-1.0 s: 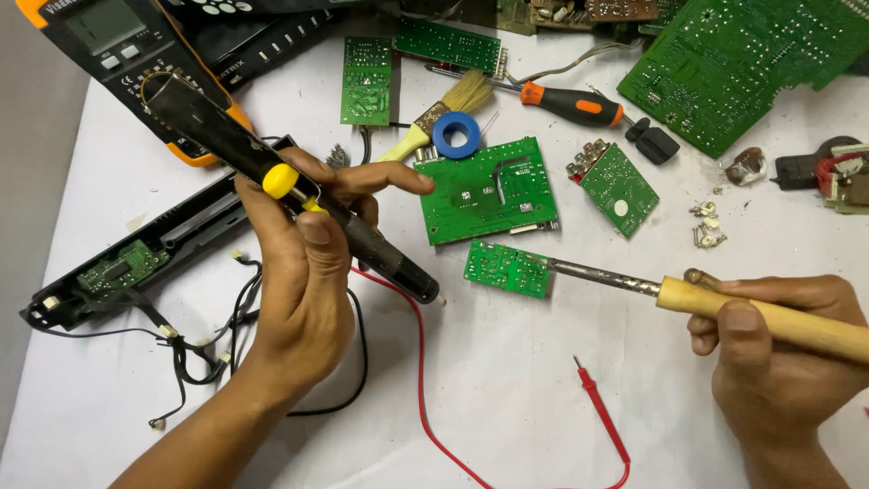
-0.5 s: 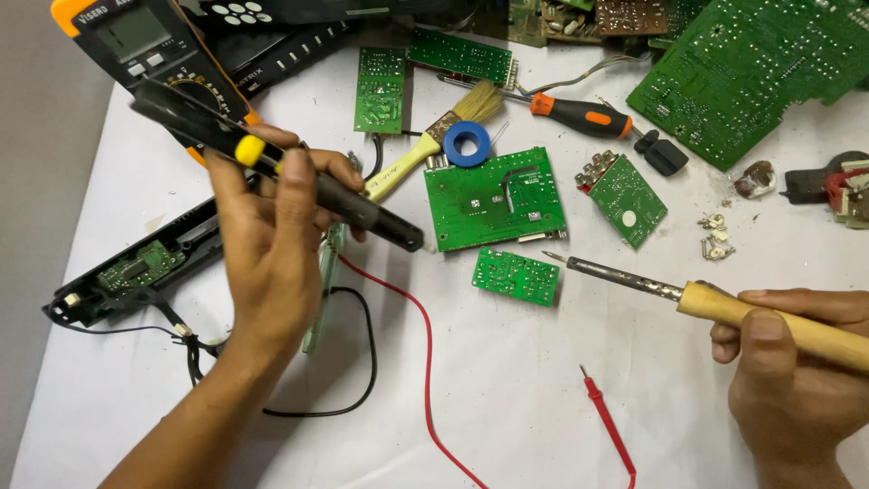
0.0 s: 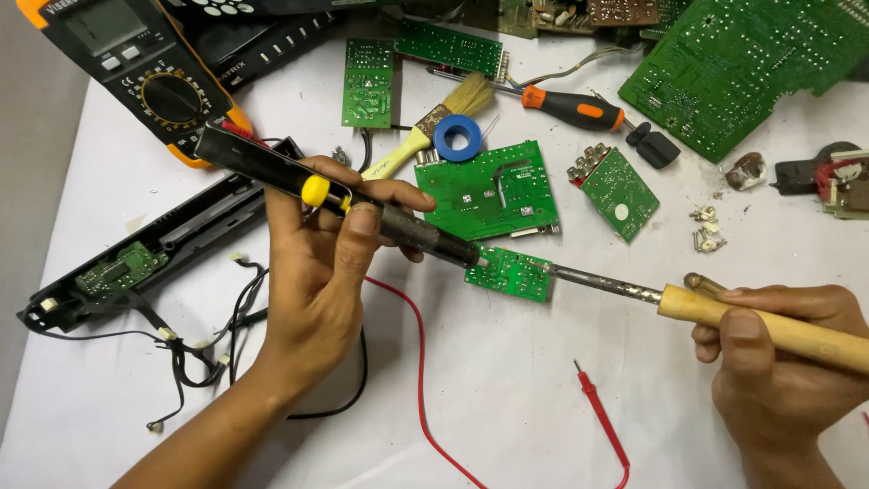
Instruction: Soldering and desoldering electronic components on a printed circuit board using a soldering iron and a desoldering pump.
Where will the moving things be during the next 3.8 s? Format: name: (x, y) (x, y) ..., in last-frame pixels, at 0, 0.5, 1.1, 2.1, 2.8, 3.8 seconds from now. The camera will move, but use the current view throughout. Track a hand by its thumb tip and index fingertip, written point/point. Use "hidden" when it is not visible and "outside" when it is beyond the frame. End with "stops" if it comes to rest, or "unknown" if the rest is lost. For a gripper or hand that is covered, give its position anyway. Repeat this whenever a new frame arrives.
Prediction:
black desoldering pump with yellow button: (337, 198) (329, 188) (330, 189) (331, 188) (332, 188) (302, 173)
left hand: (362, 210)/(351, 192) (357, 196)/(343, 181) (360, 196)/(345, 185) (360, 198)/(345, 186) (363, 200)/(346, 184) (340, 182)/(317, 160)
right hand: (742, 299)/(738, 302) (731, 295)/(725, 307) (740, 280)/(737, 302) (735, 275)/(738, 299) (737, 278)/(741, 299) (737, 287)/(738, 306)

